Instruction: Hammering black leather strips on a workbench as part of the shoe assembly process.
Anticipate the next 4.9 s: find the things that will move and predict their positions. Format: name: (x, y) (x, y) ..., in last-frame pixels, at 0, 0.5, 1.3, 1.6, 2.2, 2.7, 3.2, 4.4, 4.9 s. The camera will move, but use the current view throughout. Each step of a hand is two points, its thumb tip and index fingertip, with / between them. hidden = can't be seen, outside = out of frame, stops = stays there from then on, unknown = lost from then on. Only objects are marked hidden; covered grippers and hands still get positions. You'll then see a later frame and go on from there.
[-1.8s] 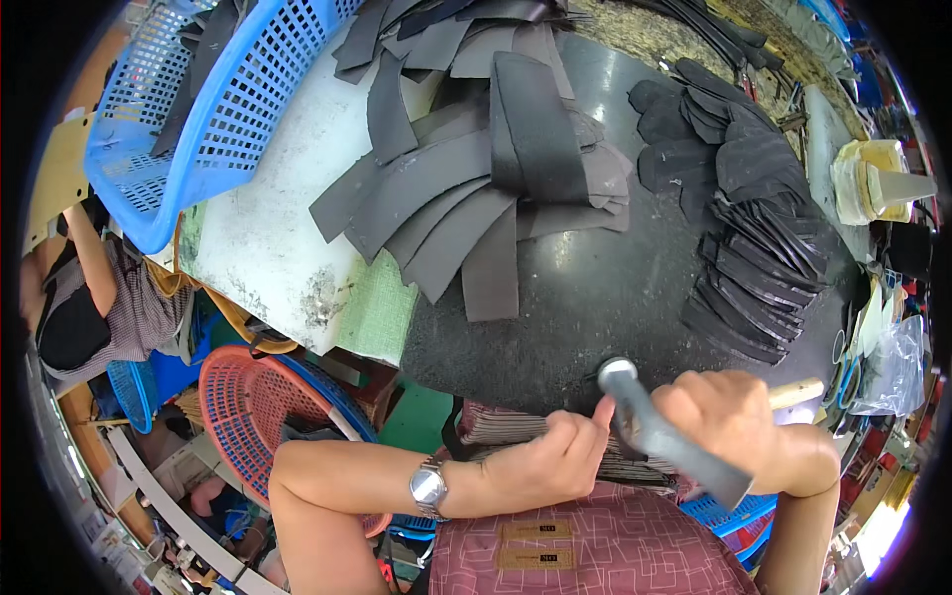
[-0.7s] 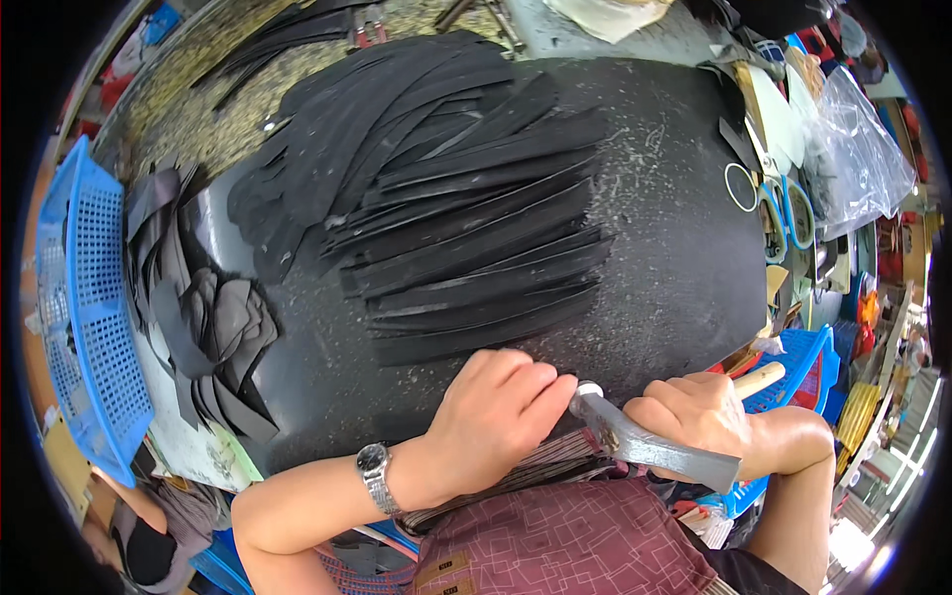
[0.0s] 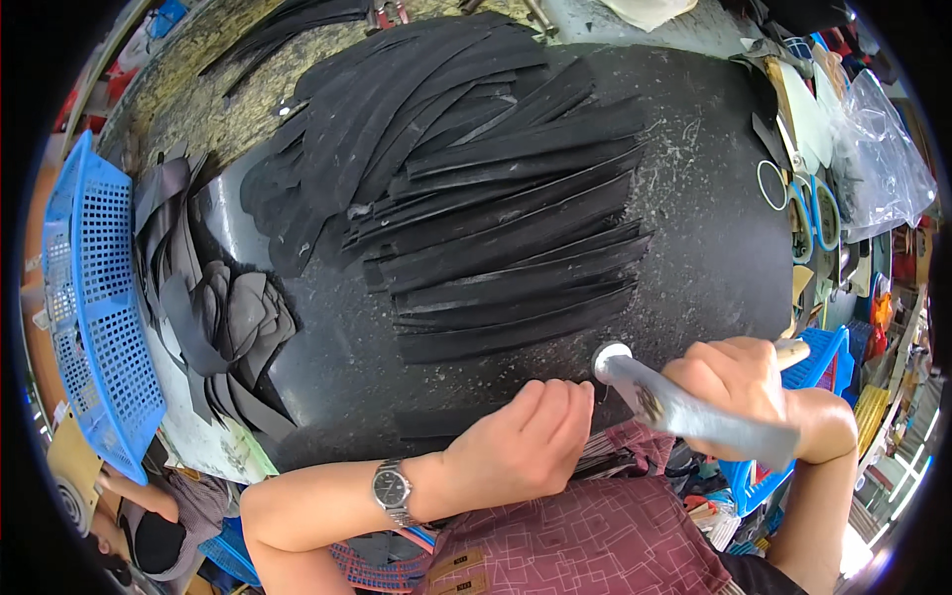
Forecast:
metal hammer with wooden handle: (696, 405) (651, 439) (569, 465) (538, 472) (497, 487) (492, 463) (654, 410) (669, 432) (622, 452)
black leather strip: (498, 414) (495, 412) (493, 429) (484, 435) (479, 433) (499, 412) (528, 323) stops
black leather strip: hidden hidden hidden hidden hidden hidden (440, 39) (473, 422) (481, 428)
left hand: (562, 428)/(583, 395) (517, 445)/(521, 414) (441, 476)/(441, 444) (432, 482)/(428, 449) (417, 487)/(414, 451) (446, 480)/(441, 466) (426, 44)/(397, 44) (538, 432)/(559, 403) (493, 449)/(506, 421)
right hand: (667, 420)/(673, 389) (639, 443)/(634, 416) (564, 469)/(548, 448) (543, 477)/(520, 457) (502, 488)/(476, 472) (468, 460)/(456, 446) (624, 413)/(613, 398) (655, 435)/(653, 416) (624, 453)/(611, 433)

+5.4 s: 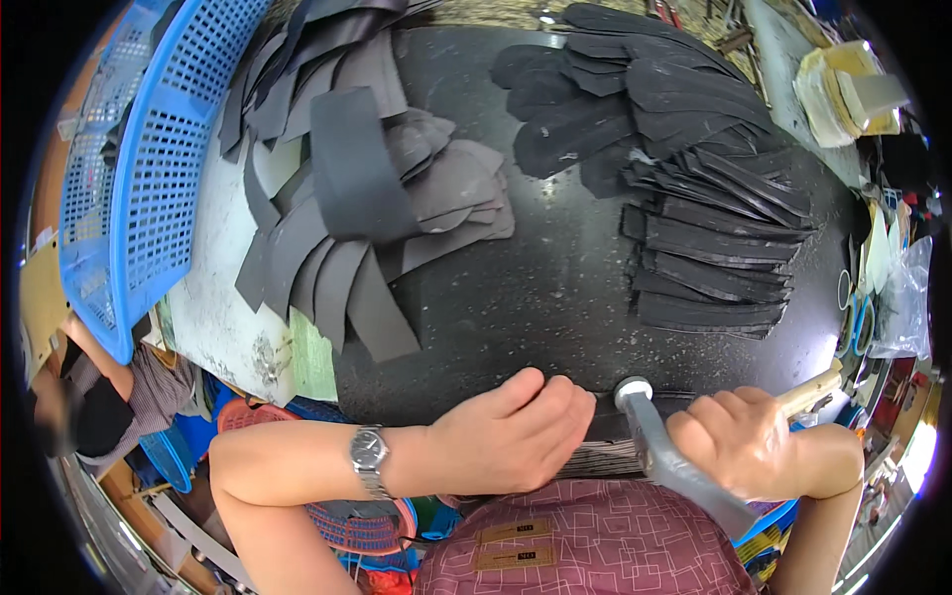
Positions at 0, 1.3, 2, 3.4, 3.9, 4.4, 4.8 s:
metal hammer with wooden handle: (687, 454) (600, 448) (615, 438) (664, 414) (724, 488) (751, 441) (769, 419)
black leather strip: (610, 412) (563, 414) (548, 425) (559, 429) (685, 386) (645, 382) (618, 380)
left hand: (556, 440)/(568, 402) (493, 438)/(504, 419) (495, 440)/(502, 421) (531, 423)/(520, 395) (687, 405)/(735, 369) (667, 408)/(699, 385) (665, 411)/(691, 388)
right hand: (689, 453)/(687, 427) (610, 447)/(586, 416) (614, 432)/(598, 410) (650, 427)/(642, 402) (712, 492)/(710, 478) (726, 459)/(742, 420) (752, 425)/(764, 400)

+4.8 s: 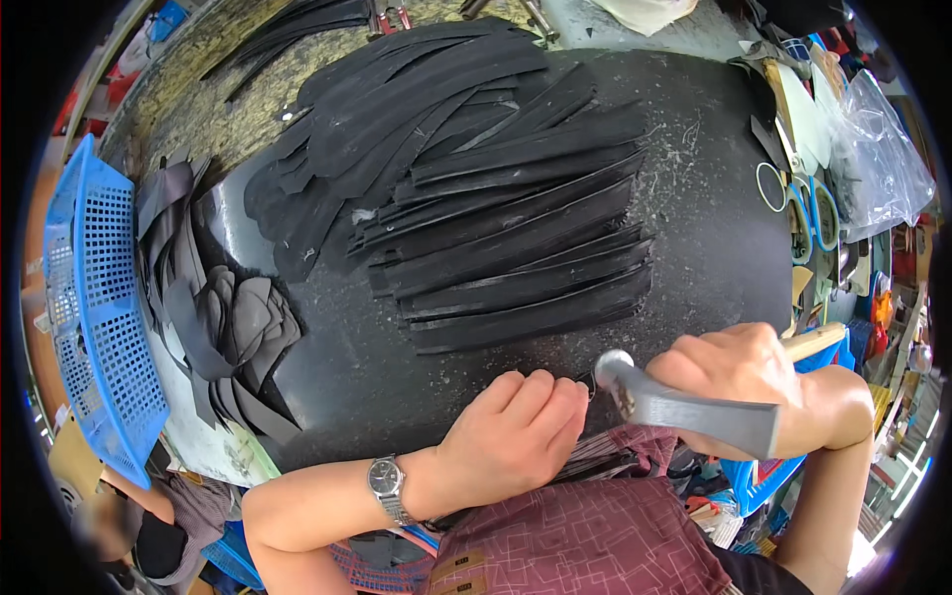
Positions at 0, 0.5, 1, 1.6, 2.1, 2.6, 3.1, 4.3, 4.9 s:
metal hammer with wooden handle: (687, 405) (670, 423) (628, 455) (569, 470) (523, 486) (490, 496) (459, 498) (511, 512) (504, 513)
black leather strip: (483, 409) (488, 430) (506, 421) (502, 434) (506, 434) (497, 429) (503, 422) (480, 431) (495, 428)
left hand: (556, 422)/(576, 393) (537, 432)/(552, 394) (493, 462)/(504, 426) (449, 481)/(446, 452) (430, 496)/(423, 461) (420, 496)/(413, 465) (430, 504)/(422, 485) (408, 480)/(400, 462) (414, 485)/(406, 467)
right hand: (668, 415)/(667, 387) (654, 429)/(647, 401) (625, 453)/(616, 428) (574, 467)/(552, 446) (529, 483)/(503, 469) (495, 495)/(471, 478) (454, 493)/(438, 486) (502, 507)/(492, 501) (497, 506)/(477, 491)

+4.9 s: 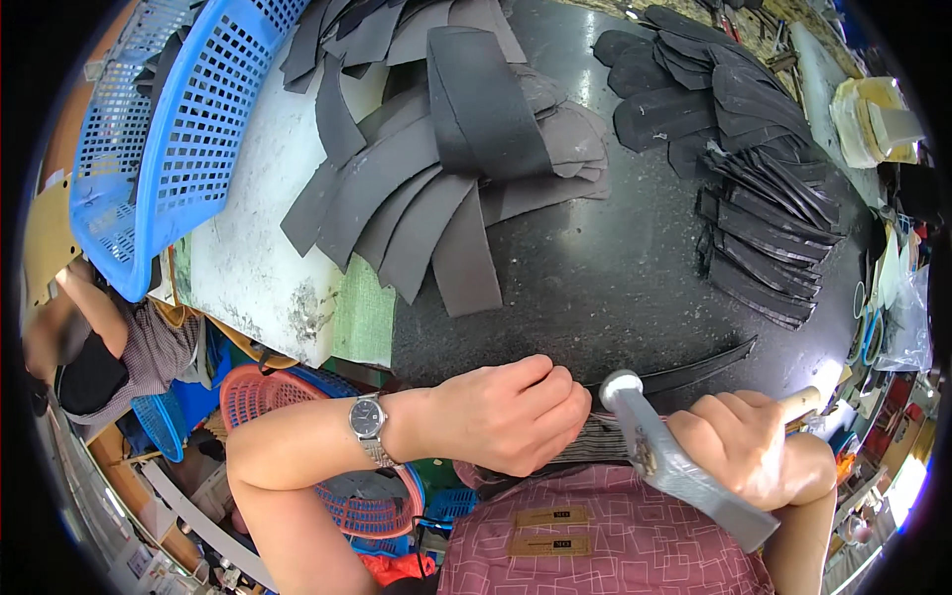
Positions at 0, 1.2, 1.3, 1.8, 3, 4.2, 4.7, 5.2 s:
metal hammer with wooden handle: (687, 458) (739, 392) (799, 384) (797, 366) (764, 442) (741, 421) (704, 418) (687, 421)
black leather strip: (652, 384) (697, 354) (735, 291) (785, 272) stops
black leather strip: hidden hidden hidden (779, 69) (651, 378) (659, 397) (625, 392) (608, 392)
left hand: (556, 420)/(568, 396) (614, 398)/(622, 378) (691, 323)/(694, 310) (777, 73)/(775, 50) (681, 412)/(709, 382) (606, 410)/(619, 375) (562, 404)/(582, 375) (552, 405)/(572, 375)
right hand: (668, 454)/(675, 432) (694, 399)/(712, 377) (755, 383)/(781, 370) (771, 354)/(789, 349) (760, 446)/(770, 423) (733, 424)/(733, 398) (701, 422)/(700, 396) (683, 418)/(678, 387)

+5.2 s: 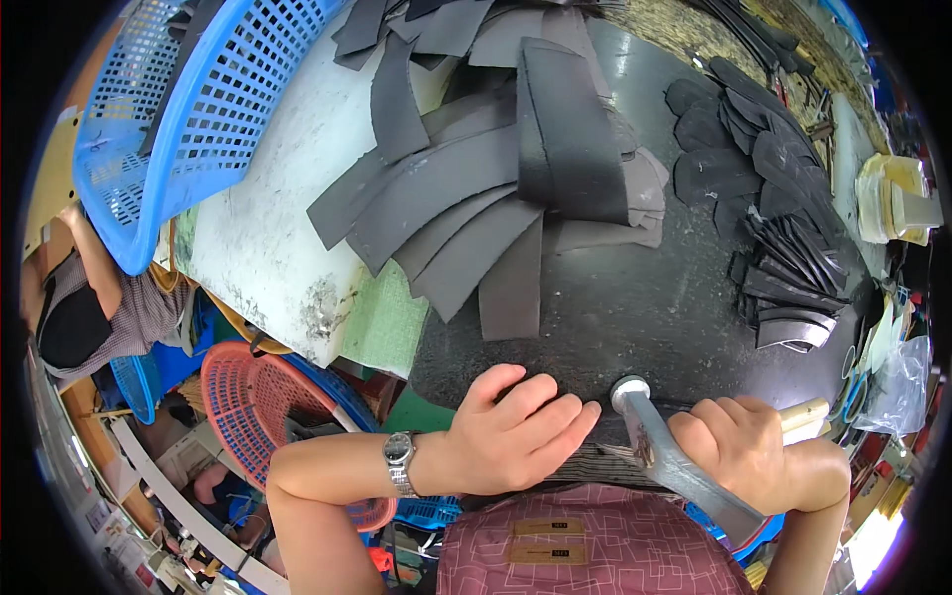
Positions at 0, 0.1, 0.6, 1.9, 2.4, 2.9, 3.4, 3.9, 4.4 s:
metal hammer with wooden handle: (687, 458) (690, 453) (689, 458) (673, 456) (726, 432) (742, 507) (750, 495) (770, 481) (746, 482)
black leather strip: (617, 424) (614, 424) (627, 430) (634, 430) (638, 424) (720, 420) (699, 422) (669, 420) (670, 427)
left hand: (561, 430)/(587, 405) (562, 433)/(589, 411) (569, 426)/(587, 407) (582, 458)/(590, 428) (604, 418)/(620, 390) (728, 425)/(768, 404) (718, 437)/(740, 425) (700, 445)/(722, 429) (676, 450)/(703, 429)
right hand: (682, 455)/(684, 427) (686, 450)/(687, 421) (683, 452)/(685, 431) (667, 454)/(662, 426) (702, 443)/(710, 415) (731, 510)/(739, 490) (737, 487)/(749, 476) (760, 476)/(776, 466) (740, 482)/(753, 467)

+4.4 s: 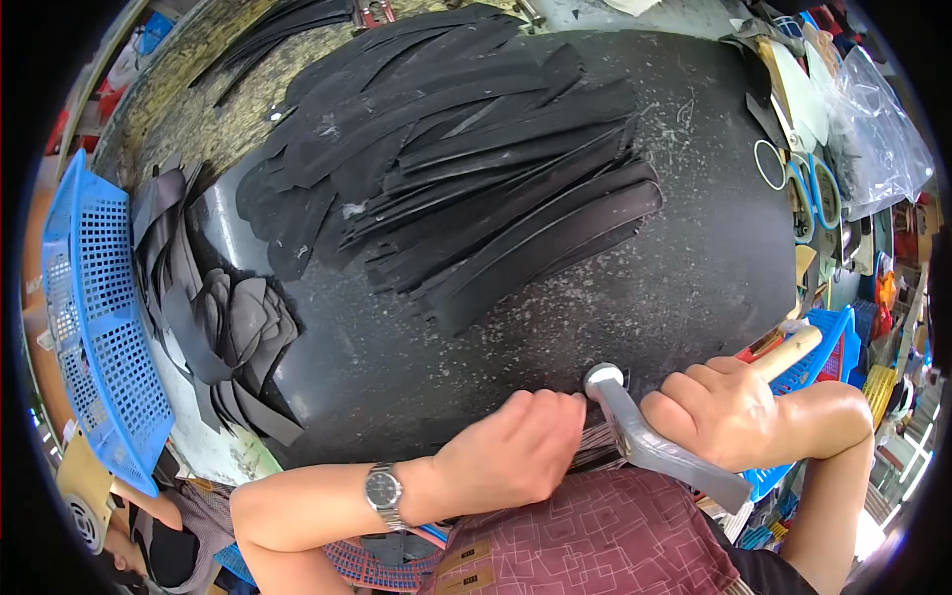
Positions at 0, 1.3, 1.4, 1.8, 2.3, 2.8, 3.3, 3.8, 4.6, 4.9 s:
metal hammer with wooden handle: (672, 431) (564, 472) (561, 469) (529, 482) (513, 450) (697, 368) (724, 391) (703, 424) (680, 422) (653, 431)
black leather strip: (521, 419) (491, 438) (482, 438) (490, 436) (519, 412) (553, 291) stops
black leather strip: hidden hidden hidden hidden hidden (391, 57) (542, 408) (508, 414) (509, 426) (517, 427)
left hand: (546, 438)/(563, 404) (446, 475)/(445, 440) (441, 478)/(438, 442) (429, 474)/(434, 446) (467, 462)/(458, 458) (453, 77)/(422, 58) (553, 426)/(583, 388) (566, 415)/(595, 388) (538, 441)/(546, 402) (511, 453)/(517, 416)
right hand: (669, 431)/(670, 411) (568, 468)/(545, 450) (563, 468)/(538, 448) (529, 475)/(509, 462) (498, 455)/(492, 438) (647, 375)/(671, 362) (689, 403)/(697, 383) (683, 434)/(679, 407) (680, 422)/(668, 400) (653, 431)/(638, 411)

